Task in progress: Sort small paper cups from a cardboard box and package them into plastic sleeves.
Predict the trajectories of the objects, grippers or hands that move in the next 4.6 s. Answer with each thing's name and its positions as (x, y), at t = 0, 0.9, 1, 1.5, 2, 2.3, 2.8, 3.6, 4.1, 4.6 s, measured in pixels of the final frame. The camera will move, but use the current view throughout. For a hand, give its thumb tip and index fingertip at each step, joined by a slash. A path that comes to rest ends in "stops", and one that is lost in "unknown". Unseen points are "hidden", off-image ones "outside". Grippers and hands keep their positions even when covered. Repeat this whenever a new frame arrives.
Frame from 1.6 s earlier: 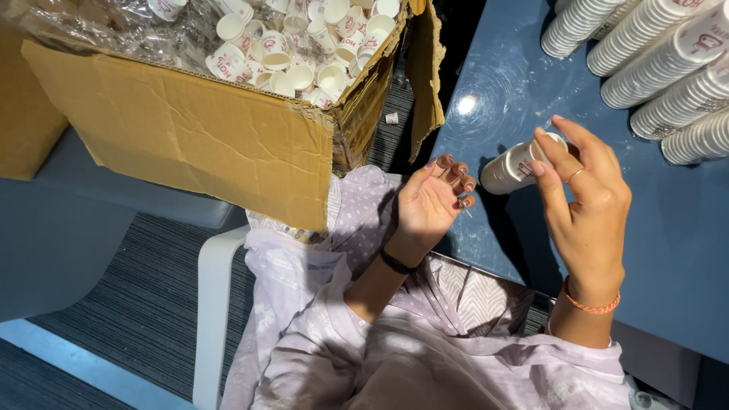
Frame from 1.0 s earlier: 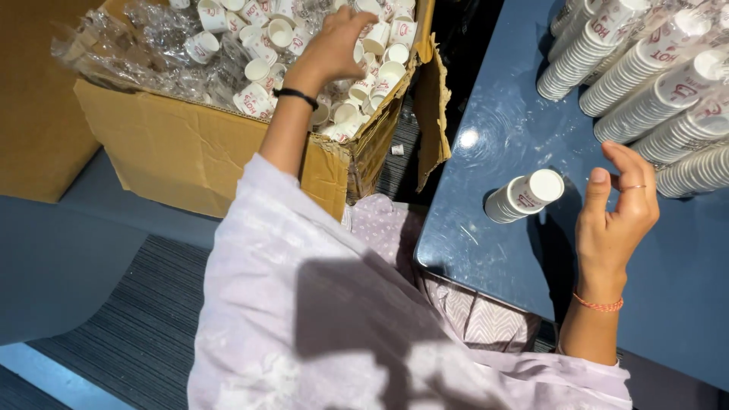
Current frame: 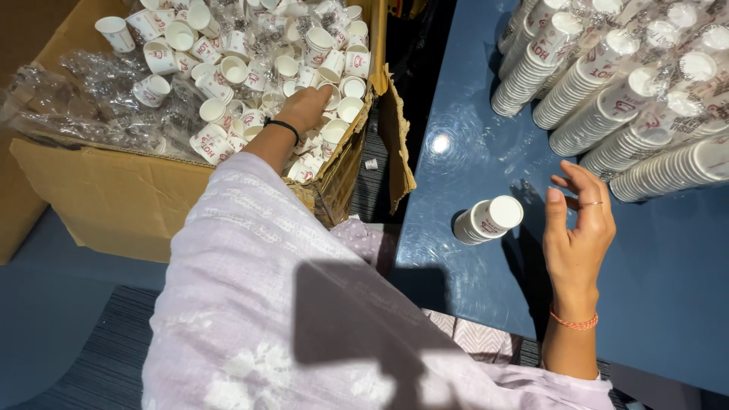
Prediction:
bunch of white paper cups: hidden (318, 117) (318, 120) (306, 126) (306, 144) (304, 144) (298, 137) (288, 119) (398, 148) (466, 219)
left hand: (323, 124)/(325, 100) (306, 124)/(319, 113) (306, 127)/(318, 120) (298, 135)/(298, 136) (293, 157)/(313, 148) (284, 147)/(315, 130) (282, 147)/(292, 137) (276, 108)/(278, 99) (389, 154)/(390, 135) (454, 220)/(452, 205)
right hand: (552, 186)/(563, 164) (584, 192)/(648, 169) (582, 192)/(643, 167) (582, 193)/(645, 170) (587, 197)/(649, 172) (592, 204)/(651, 175) (606, 210)/(667, 185) (613, 192)/(639, 190) (513, 244)/(541, 218) (490, 257)/(521, 248)

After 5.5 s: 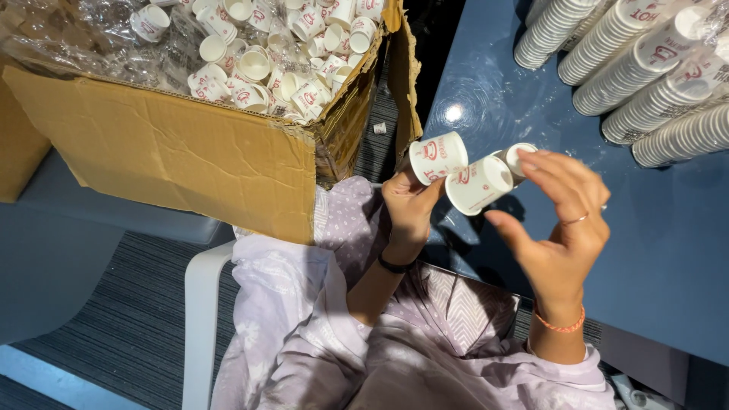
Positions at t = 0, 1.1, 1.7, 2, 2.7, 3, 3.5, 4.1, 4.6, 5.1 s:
bunch of white paper cups: (440, 158) (549, 165) hidden hidden hidden hidden hidden hidden hidden hidden
bunch of white paper cups: hidden hidden hidden hidden hidden hidden (330, 55) (336, 39) (350, 34) (426, 203)
left hand: (445, 174)/(442, 157) (455, 192)/(478, 188) (347, 145)/(391, 150) (263, 0)/(288, 8) unknown
right hand: (487, 199)/(522, 169) (526, 183)/(571, 166) (578, 167)/(590, 153) (579, 159)/(590, 148) (622, 165)/(644, 148) (615, 166)/(647, 150) (615, 168)/(650, 148) (619, 163)/(653, 148) (595, 204)/(610, 201) (426, 259)/(413, 242)

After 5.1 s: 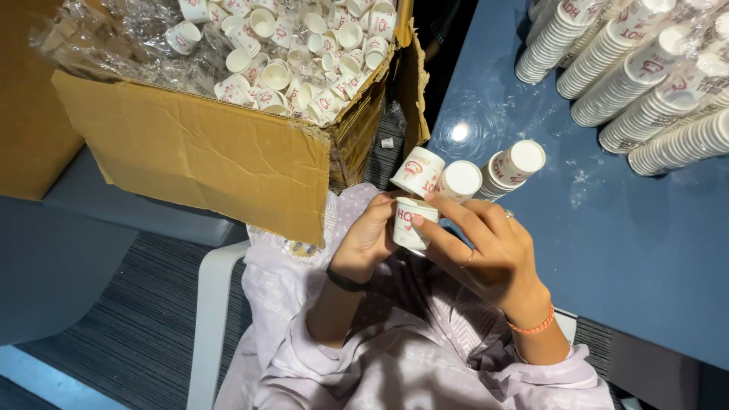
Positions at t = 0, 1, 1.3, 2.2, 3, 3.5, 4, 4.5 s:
bunch of white paper cups: (431, 191) (428, 173) (426, 173) (429, 185) (427, 189) (430, 189) (411, 182) (434, 218)
white paper cup: (415, 223) (534, 152) (519, 158) hidden hidden hidden hidden hidden
white paper cup: hidden hidden hidden (453, 191) (513, 169) (530, 149) hidden hidden
white paper cup: hidden hidden hidden hidden (447, 196) (452, 196) (530, 178) (532, 155)
left hand: (406, 199)/(422, 191) (420, 195)/(429, 185) (413, 190)/(427, 182) (411, 196)/(424, 183) (409, 197)/(423, 189) (411, 196)/(422, 187) (417, 200)/(431, 197) (436, 213)/(448, 210)
right hand: (429, 239)/(418, 219) (530, 160)/(558, 148) (502, 173)/(532, 159) (526, 158)/(550, 154) (503, 195)/(528, 188) (499, 188)/(518, 166) (494, 195)/(543, 170) (512, 169)/(540, 139)

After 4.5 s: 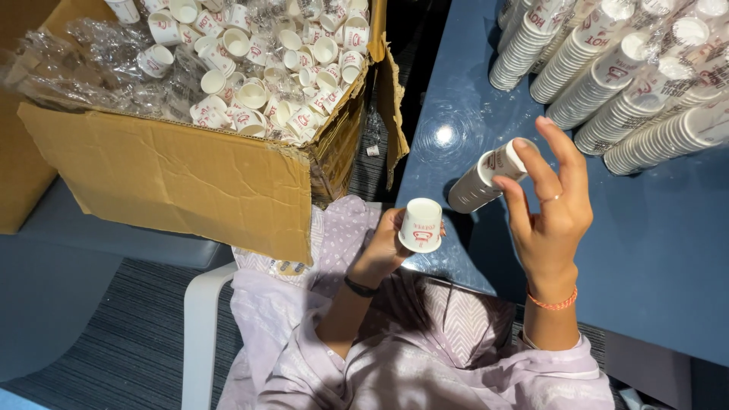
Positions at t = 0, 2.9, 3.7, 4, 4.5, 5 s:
clear plastic sleeve: hidden hidden hidden (315, 139) (401, 295) (485, 210)
left hand: (423, 220)/(435, 216) (167, 63)/(163, 57) unknown

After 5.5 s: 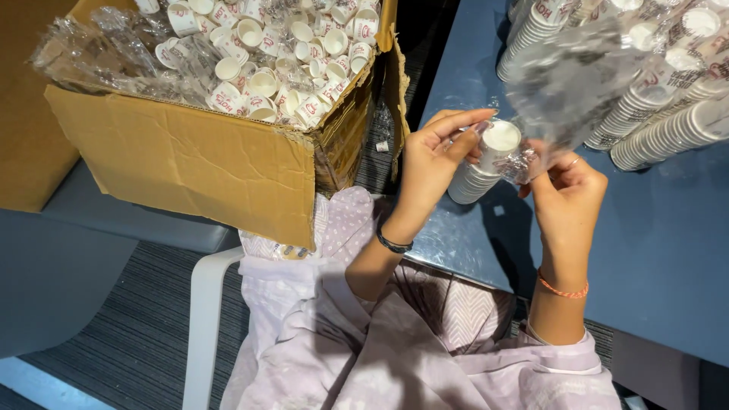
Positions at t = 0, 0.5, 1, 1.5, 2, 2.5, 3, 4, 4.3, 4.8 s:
stack of white paper cups: (485, 163) (485, 163) (485, 161) (488, 166) (482, 170) (482, 174) (474, 147) (488, 149) (480, 141) (478, 142)
clear plastic sleeve: (558, 97) (487, 93) (514, 136) (512, 153) (493, 165) (485, 169) (473, 143) (489, 151) (480, 144) (478, 145)
left hand: (478, 134)/(488, 114) (460, 150)/(472, 131) (446, 168)/(455, 151) (483, 183)/(471, 122) (468, 199)/(459, 141) (464, 200)/(463, 163) (468, 211)/(457, 150) (490, 202)/(485, 195) (475, 195)/(477, 186) (466, 191)/(448, 186)
right hand: (530, 155)/(527, 153) (517, 165)/(517, 152) (494, 187)/(503, 184) (479, 195)/(503, 174) (480, 204)/(504, 158) (476, 202)/(486, 169) (471, 203)/(502, 135) (514, 164)/(530, 165) (492, 173)/(499, 169) (486, 177)/(491, 160)

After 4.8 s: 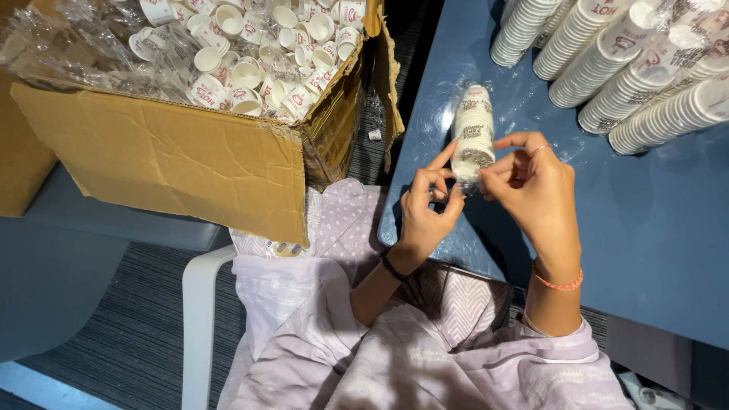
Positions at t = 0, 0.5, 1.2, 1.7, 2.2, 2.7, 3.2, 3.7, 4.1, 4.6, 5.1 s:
stack of white paper cups: (473, 134) (457, 135) (441, 169) (431, 162) (472, 183) outside outside hidden hidden hidden hidden
clear plastic sleeve: (473, 137) (457, 135) (441, 169) (431, 162) (472, 183) outside outside hidden hidden hidden hidden
left hand: (461, 185)/(442, 180) (449, 179)/(433, 165) (444, 181)/(449, 141) (441, 175)/(443, 144) (460, 206)/(465, 142) (467, 187)/(476, 166) (474, 193)/(481, 190) (493, 201)/(490, 187) (519, 292)/(518, 235) (434, 181)/(434, 159) (299, 57)/(270, 33)
right hand: (482, 171)/(487, 152) (464, 184)/(473, 162) (499, 197)/(500, 178) (482, 190)/(507, 185) (486, 209)/(499, 158) (687, 189)/outside (709, 124)/outside (728, 127)/outside (406, 122)/(406, 112) (451, 120)/(459, 117) (449, 122)/(462, 123)

